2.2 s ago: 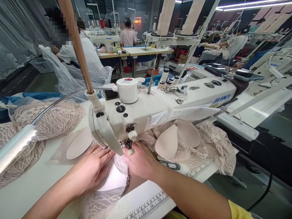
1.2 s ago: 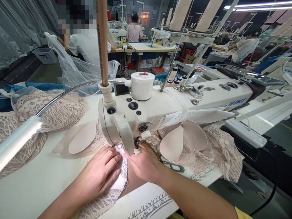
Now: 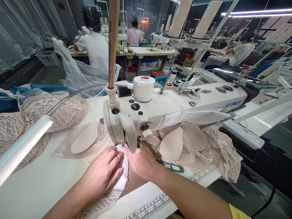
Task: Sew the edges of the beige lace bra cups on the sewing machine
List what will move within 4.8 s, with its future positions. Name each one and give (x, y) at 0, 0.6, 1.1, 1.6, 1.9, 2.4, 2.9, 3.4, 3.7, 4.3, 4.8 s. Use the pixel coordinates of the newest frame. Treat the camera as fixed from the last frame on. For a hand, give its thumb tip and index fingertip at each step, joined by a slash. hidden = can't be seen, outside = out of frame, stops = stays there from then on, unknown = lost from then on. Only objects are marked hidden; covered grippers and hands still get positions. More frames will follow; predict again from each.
beige lace bra cup with pad: (112, 182) (112, 182) (113, 181) (113, 181) (113, 181) (109, 179) (107, 176) stops
left hand: (121, 167)/(124, 154) (121, 167)/(126, 154) (122, 165)/(126, 155) (120, 165)/(124, 156) (120, 166)/(123, 156) (118, 161)/(121, 153) (122, 159)/(121, 159) (117, 152)/(115, 159) (119, 151)/(114, 160) (118, 152)/(114, 161) (117, 161)/(124, 154)
right hand: (128, 152)/(125, 152) (130, 156)/(124, 153) (132, 155)/(126, 152) (132, 157)/(126, 155) (132, 159)/(128, 158) (132, 158)/(129, 157) (132, 154)/(128, 154) (129, 158)/(126, 158) (124, 152)/(128, 152) (130, 147)/(127, 151) (133, 157)/(127, 154)

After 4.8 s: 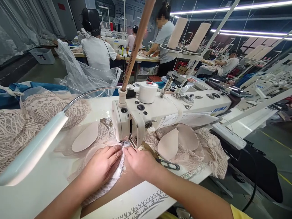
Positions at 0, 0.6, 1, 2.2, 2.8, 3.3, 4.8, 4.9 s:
beige lace bra cup with pad: (106, 174) (107, 170) (106, 169) (108, 167) (108, 159) (105, 156) (104, 153) (104, 152)
left hand: (118, 159)/(124, 153) (120, 161)/(124, 153) (119, 160)/(123, 158) (117, 156)/(122, 154) (117, 154)/(117, 154) (115, 158)/(112, 164) (114, 162)/(124, 156) (113, 164)/(125, 160)
right hand: (133, 156)/(127, 153) (134, 153)/(127, 151) (136, 163)/(130, 164) (132, 156)/(127, 155) (132, 153)/(124, 148) (133, 154)/(126, 152) (136, 160)/(124, 158) (136, 163)/(125, 165)

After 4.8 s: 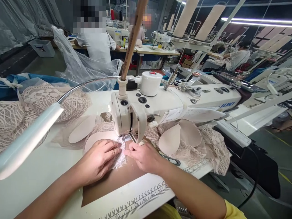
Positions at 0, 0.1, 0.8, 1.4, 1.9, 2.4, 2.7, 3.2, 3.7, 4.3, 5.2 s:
beige lace bra cup with pad: (104, 147) (104, 146) (104, 145) (104, 144) (103, 143) (103, 140) (101, 138) (98, 135) (97, 146) (107, 166) (103, 158)
left hand: (114, 156)/(124, 150) (113, 158)/(125, 155) (116, 162)/(126, 163) (115, 162)/(125, 162) (115, 155)/(122, 151) (115, 152)/(121, 152) (115, 151)/(125, 148) (113, 147)/(123, 143) (115, 154)/(117, 147) (122, 161)/(125, 151) unknown
right hand: (136, 155)/(124, 153) (136, 157)/(125, 159) (134, 163)/(127, 166) (134, 163)/(131, 165) (135, 164)/(132, 166) (135, 158)/(132, 161) (134, 153)/(129, 153) (133, 150)/(125, 143) (134, 147)/(127, 144) (134, 148)/(130, 149) (131, 159)/(134, 162)

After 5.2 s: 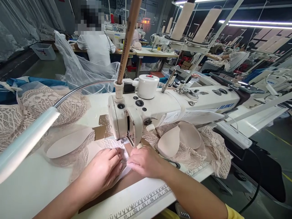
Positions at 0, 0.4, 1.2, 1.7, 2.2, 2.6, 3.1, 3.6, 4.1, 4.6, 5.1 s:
beige lace bra cup with pad: (101, 161) (101, 159) (99, 155) (94, 147) (94, 139) (92, 134) (79, 148) (109, 188) (109, 197) (111, 209) (112, 210)
black-handled thread snips: (172, 163) (172, 163) (172, 163) (172, 163) (172, 163) (172, 163) (167, 163) (161, 162) (147, 164) (128, 167) (125, 165)
right hand: (130, 162)/(133, 166) (130, 162)/(135, 166) (128, 161)/(134, 165) (128, 158)/(131, 161) (133, 159)/(128, 158) (129, 155)/(122, 151) (159, 168)/(151, 163) (164, 156)/(156, 153) (147, 166)/(136, 158) (123, 171)/(119, 165) (124, 167)/(122, 165)

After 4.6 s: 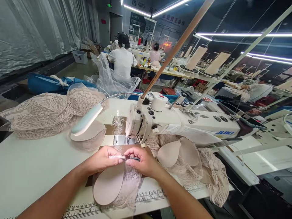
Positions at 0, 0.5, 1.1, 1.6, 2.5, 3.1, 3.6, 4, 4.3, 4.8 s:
beige lace bra cup with pad: (115, 184) (116, 184) (120, 187) (118, 188) (120, 190) (122, 188) (139, 191) (138, 193) stops
beige lace bra cup with pad: (89, 135) (89, 135) (89, 135) (89, 135) (89, 135) (89, 135) (95, 162) (100, 172) (101, 179) (101, 184)
black-handled thread snips: (132, 158) (130, 157) (133, 159) (127, 160) (131, 159) (136, 157) (133, 177) (121, 157) (122, 157) (123, 152)
left hand: (123, 161)/(119, 168) (126, 161)/(113, 167) (114, 167)/(117, 164) (120, 162)/(125, 150) (122, 162)/(120, 168) (115, 157)/(112, 157) (109, 143)/(101, 147) (108, 147)/(104, 152) (111, 157)/(114, 151) (118, 157)/(115, 163)
right hand: (127, 162)/(124, 157) (128, 160)/(126, 158) (129, 164)/(129, 166) (121, 164)/(124, 165) (128, 162)/(126, 159) (127, 161)/(127, 152) (137, 176)/(136, 179) (116, 162)/(121, 164) (117, 160)/(117, 163) (125, 154)/(122, 150)

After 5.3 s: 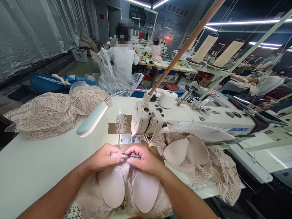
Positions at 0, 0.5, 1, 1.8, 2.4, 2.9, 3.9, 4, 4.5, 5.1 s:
beige lace bra cup with pad: (110, 187) (112, 187) (108, 181) (112, 180) (113, 181) (116, 183) (116, 180) (117, 180) (127, 163) (128, 155)
black-handled thread snips: (131, 156) (129, 158) (131, 152) (130, 155) (129, 156) (129, 156) (129, 153) (132, 154) (142, 148) (137, 154)
left hand: (125, 159)/(120, 164) (125, 163)/(119, 168) (114, 156)/(111, 160) (124, 157)/(116, 164) (125, 159)/(111, 161) (125, 158)/(119, 165) (124, 157)/(119, 164) (125, 157)/(123, 162) (123, 141)/(122, 138) (126, 153)/(131, 143)
right hand: (128, 161)/(125, 156) (124, 161)/(123, 152) (126, 156)/(126, 156) (126, 160)/(125, 156) (123, 159)/(123, 158) (123, 160)/(125, 159) (126, 157)/(126, 157) (126, 159)/(127, 158) (141, 150)/(141, 153) (141, 155)/(138, 153)

